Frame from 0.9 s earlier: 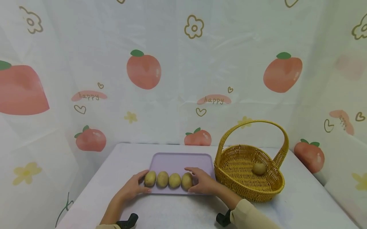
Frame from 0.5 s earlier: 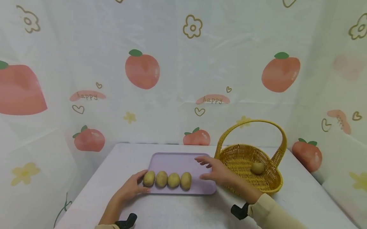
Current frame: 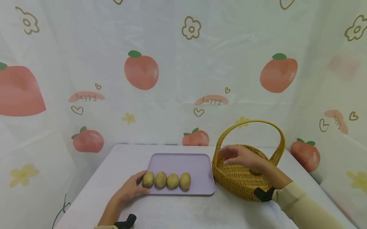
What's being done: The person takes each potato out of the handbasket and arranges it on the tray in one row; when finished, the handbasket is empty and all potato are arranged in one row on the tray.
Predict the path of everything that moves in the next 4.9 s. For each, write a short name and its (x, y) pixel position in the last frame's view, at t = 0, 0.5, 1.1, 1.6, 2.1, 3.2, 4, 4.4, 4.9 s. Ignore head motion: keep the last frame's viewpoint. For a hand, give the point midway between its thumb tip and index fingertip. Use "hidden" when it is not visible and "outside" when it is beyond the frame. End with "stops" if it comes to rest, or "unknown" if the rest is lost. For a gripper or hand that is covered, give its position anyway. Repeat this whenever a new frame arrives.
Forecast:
small yellow-brown potato: (256, 170) (256, 170) (256, 169) (250, 170) (245, 166) (221, 172) (197, 181) stops
right hand: (221, 159) (234, 150) (241, 160) (243, 171) (240, 168) (217, 173) (194, 182) stops

